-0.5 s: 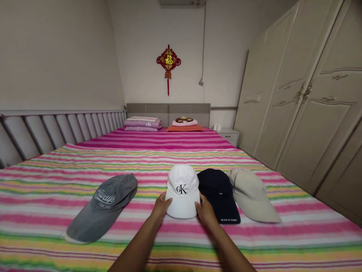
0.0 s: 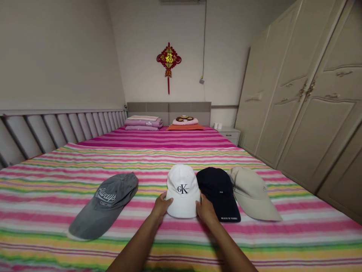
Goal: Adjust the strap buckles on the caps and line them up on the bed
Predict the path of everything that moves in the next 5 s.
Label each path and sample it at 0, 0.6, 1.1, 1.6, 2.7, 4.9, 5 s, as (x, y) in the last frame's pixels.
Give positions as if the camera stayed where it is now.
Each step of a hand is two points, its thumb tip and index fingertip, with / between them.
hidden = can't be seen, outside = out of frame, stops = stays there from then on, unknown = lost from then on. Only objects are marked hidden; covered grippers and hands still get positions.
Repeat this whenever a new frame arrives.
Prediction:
gray Always cap: (106, 204) (106, 204) (106, 204) (106, 204) (110, 197) outside outside
right hand: (196, 199)/(196, 193) (191, 209)/(197, 201) (191, 214)/(197, 205) (192, 257)/(190, 247) (191, 271)/(188, 264) outside/(225, 256) unknown

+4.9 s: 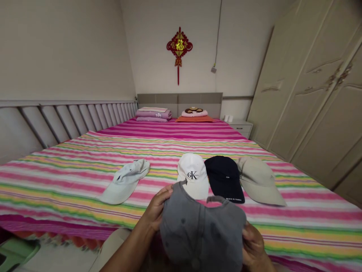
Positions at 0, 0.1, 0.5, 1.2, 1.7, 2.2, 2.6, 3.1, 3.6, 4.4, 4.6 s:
gray Always cap: (203, 233) (206, 238) (202, 250) (198, 257) (193, 251) (192, 244) (193, 246) (193, 252) (191, 254) stops
left hand: (174, 191)/(178, 187) (177, 197)/(181, 194) (181, 204)/(185, 201) (190, 209)/(189, 210) (192, 213)/(191, 210) (191, 208)/(189, 207) (193, 209)/(191, 208) (195, 215)/(194, 213) (195, 221)/(193, 214) (195, 222)/(198, 222) (195, 224)/(199, 223)

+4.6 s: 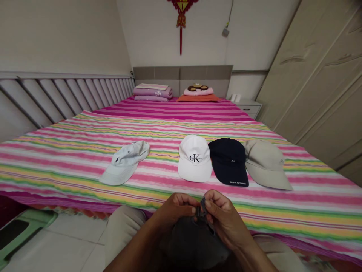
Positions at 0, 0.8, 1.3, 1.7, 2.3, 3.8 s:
left hand: (198, 211)/(202, 209) (199, 207)/(198, 210) (197, 205)/(194, 205) (199, 207)/(195, 207) (197, 209)/(196, 209) (192, 222)/(193, 213)
right hand: (205, 199)/(207, 203) (198, 204)/(204, 205) (198, 200)/(204, 205) (199, 204)/(205, 210) (201, 206)/(202, 212) (200, 206)/(207, 219)

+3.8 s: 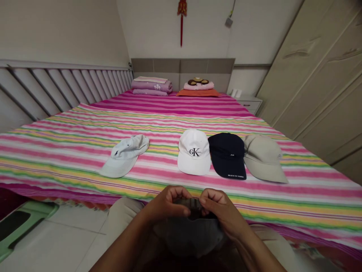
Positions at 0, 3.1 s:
gray Always cap: (193, 233) (164, 182)
left hand: (191, 211)/(192, 203) (149, 159)/(158, 156)
right hand: (199, 197)/(206, 208) (168, 171)/(167, 170)

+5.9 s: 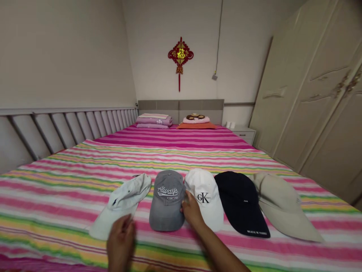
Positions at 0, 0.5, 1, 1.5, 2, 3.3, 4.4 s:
pale blue cap: (122, 203) (122, 204) (121, 205) (120, 212) (201, 270) outside outside
left hand: (133, 220)/(129, 215) (104, 227)/(103, 218) (105, 233)/(103, 221) (114, 254)/(108, 231) outside outside/(206, 245) (166, 252)/(185, 257)
right hand: (182, 202)/(180, 191) (191, 264)/(186, 265) outside outside outside/(206, 244) outside/(235, 261) outside

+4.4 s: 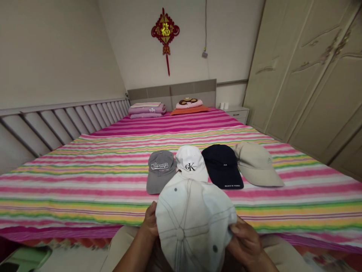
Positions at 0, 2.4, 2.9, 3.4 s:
pale blue cap: (194, 225) (215, 234) (205, 237) (200, 246)
left hand: (156, 202)/(170, 203) (179, 196)/(180, 195) (176, 194)/(179, 190) (179, 205)/(180, 202)

